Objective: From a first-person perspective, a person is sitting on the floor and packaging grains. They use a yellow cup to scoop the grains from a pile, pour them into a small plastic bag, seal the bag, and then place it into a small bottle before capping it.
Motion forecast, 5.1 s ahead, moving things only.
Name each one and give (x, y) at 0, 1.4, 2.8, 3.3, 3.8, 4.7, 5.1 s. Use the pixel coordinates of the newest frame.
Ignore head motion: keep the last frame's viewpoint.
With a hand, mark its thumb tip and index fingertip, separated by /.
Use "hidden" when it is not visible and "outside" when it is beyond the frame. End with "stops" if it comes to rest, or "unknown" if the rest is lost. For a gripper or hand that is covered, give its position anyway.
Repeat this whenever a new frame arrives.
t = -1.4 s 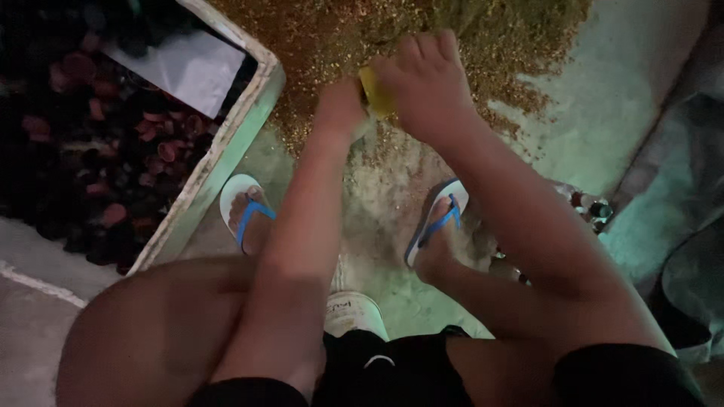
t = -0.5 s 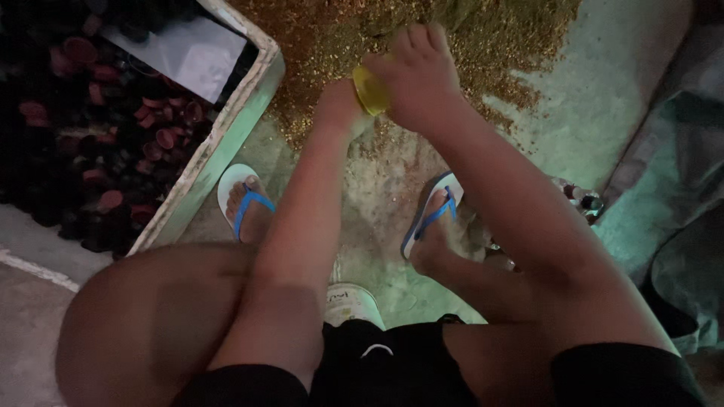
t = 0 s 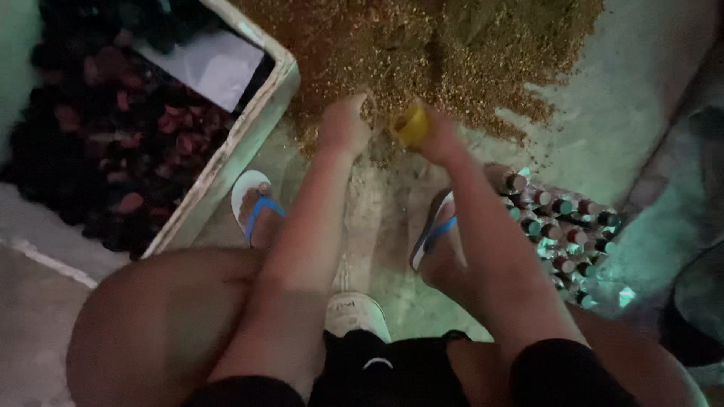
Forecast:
clear plastic bag of grain: (369, 115) (353, 150) (334, 142) (332, 146) (373, 124) (360, 150) (353, 140)
left hand: (364, 121)/(362, 95) (340, 139)/(337, 136) (309, 100)/(313, 109) (324, 159)/(322, 139) (372, 163)/(363, 114) (361, 135)/(357, 148) (346, 126)/(343, 138)
right hand: (409, 147)/(421, 116) (351, 172)/(367, 116) (327, 126)/(343, 139) (332, 143)/(347, 147) (372, 164)/(379, 95) (362, 179)/(364, 128) (387, 143)/(378, 143)

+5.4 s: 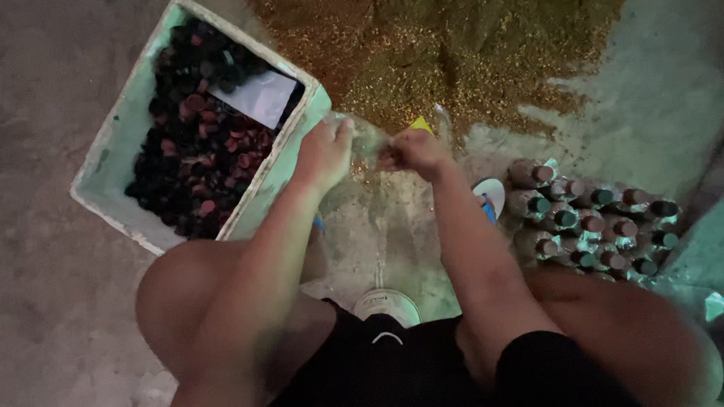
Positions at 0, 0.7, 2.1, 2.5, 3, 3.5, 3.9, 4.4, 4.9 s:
clear plastic bag of grain: (365, 140) (362, 128) (361, 126) (372, 129) (374, 141) (372, 133) (364, 139) (367, 142) (372, 150)
left hand: (352, 122)/(356, 131) (347, 114)/(353, 124) (345, 116)/(350, 124) (349, 114)/(355, 123) (363, 127)/(364, 128) (358, 122)/(362, 131) (349, 129)/(351, 134) (358, 132)/(353, 138) (369, 150)/(368, 145)
right hand: (389, 139)/(386, 145) (381, 117)/(390, 133) (383, 121)/(391, 132) (404, 132)/(400, 128) (395, 143)/(391, 137) (392, 140)/(383, 134) (389, 138)/(384, 127) (394, 138)/(391, 146) (390, 114)/(382, 148)

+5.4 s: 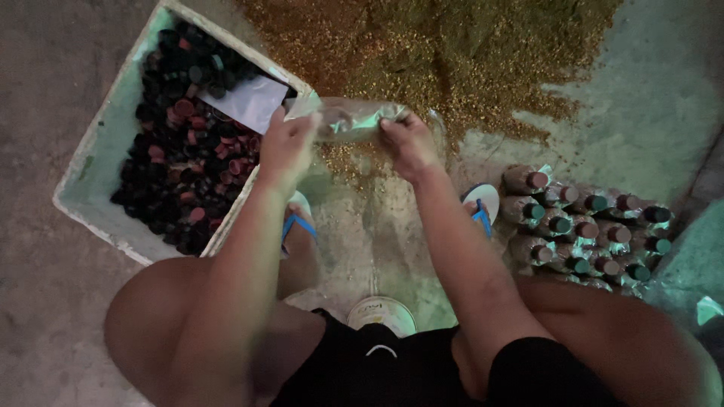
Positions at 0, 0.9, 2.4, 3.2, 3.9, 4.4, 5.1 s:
clear plastic bag of grain: (348, 120) (350, 131) (362, 142) (372, 138) (360, 131) stops
left hand: (320, 115)/(316, 124) (330, 125)/(331, 128) (341, 134)/(348, 135) (346, 125)/(345, 117) (345, 123)/(353, 136) (355, 131)/(360, 131) (377, 140)/(371, 117)
right hand: (379, 118)/(386, 117) (379, 140)/(383, 149) (398, 139)/(397, 152) (404, 144)/(404, 139) (391, 152)/(387, 157) (389, 147)/(387, 155) (345, 156)/(359, 113)

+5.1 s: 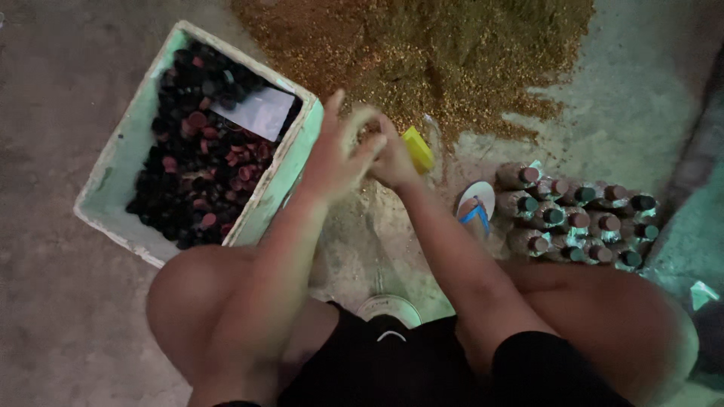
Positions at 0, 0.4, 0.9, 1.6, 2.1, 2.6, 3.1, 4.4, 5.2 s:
yellow plastic cup: (416, 150) (416, 150) (416, 150) (416, 150) (416, 150) (416, 150) (416, 150) (399, 123) (355, 131)
clear plastic bag of grain: (366, 133) (369, 151) (361, 161) (369, 162) (349, 156) (343, 162) (356, 156) (357, 141) (319, 129)
left hand: (379, 136)/(374, 117) (362, 138)/(351, 156) (351, 147)/(352, 141) (380, 173)/(375, 153) (324, 132)/(319, 114) (324, 151)/(325, 141) (344, 140)/(341, 137) (345, 140)/(344, 148) (309, 127)/(298, 110)
right hand: (349, 156)/(361, 116) (352, 169)/(364, 128) (368, 148)/(368, 145) (361, 132)/(362, 142) (349, 139)/(366, 156) (343, 152)/(361, 166) (349, 153)/(360, 134) (387, 139)/(407, 130) (341, 137)/(369, 133)

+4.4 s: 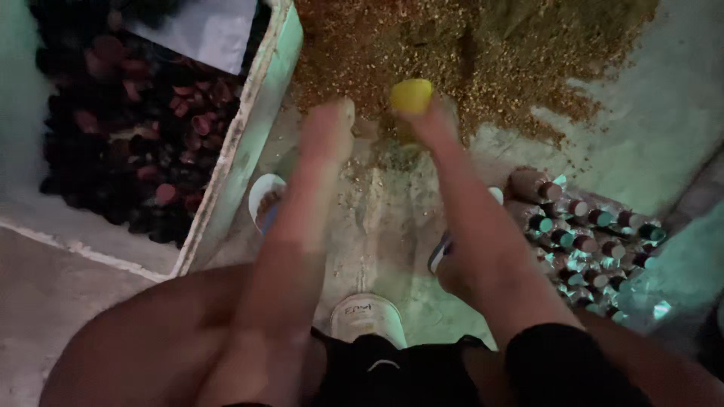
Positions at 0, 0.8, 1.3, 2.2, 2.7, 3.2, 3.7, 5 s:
yellow plastic cup: (412, 99) (354, 99) (414, 106) (383, 132) (380, 133) (421, 139) (427, 150) (427, 150)
clear plastic bag of grain: (360, 124) (311, 105) (351, 119) (364, 146) (357, 140) (358, 132) (356, 141) (360, 156)
left hand: (343, 120)/(343, 132) (299, 101)/(283, 72) (335, 117)/(334, 109) (362, 131)/(368, 136) (365, 140)/(362, 144) (343, 133)/(339, 116) (331, 124)/(332, 139) (367, 129)/(364, 136)
right hand: (393, 119)/(418, 108) (334, 106)/(369, 101) (392, 117)/(430, 85) (401, 157)/(380, 115) (399, 152)/(374, 111) (408, 165)/(432, 127) (377, 130)/(387, 146) (342, 125)/(347, 120)

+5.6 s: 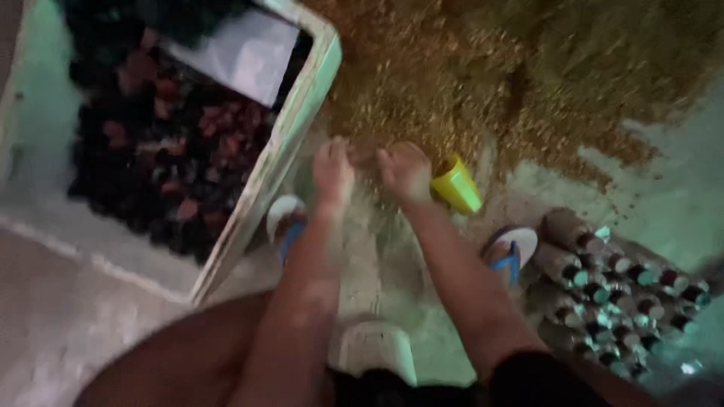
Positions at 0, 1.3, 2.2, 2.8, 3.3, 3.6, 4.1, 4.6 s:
clear plastic bag of grain: (364, 158) (399, 156) (382, 164) (362, 157) (344, 158) (382, 169) (386, 172) (353, 172)
left hand: (337, 138)/(342, 141) (402, 161)/(387, 139) (360, 149)/(357, 173) (337, 146)/(335, 146) (317, 144)/(317, 143) (389, 192)/(376, 143) (399, 193)/(376, 146) (353, 173)/(342, 157)
right hand: (375, 147)/(387, 160) (408, 160)/(404, 139) (400, 171)/(402, 146) (381, 147)/(380, 141) (354, 158)/(374, 171) (360, 165)/(387, 164) (395, 138)/(386, 138) (401, 139)/(411, 164)

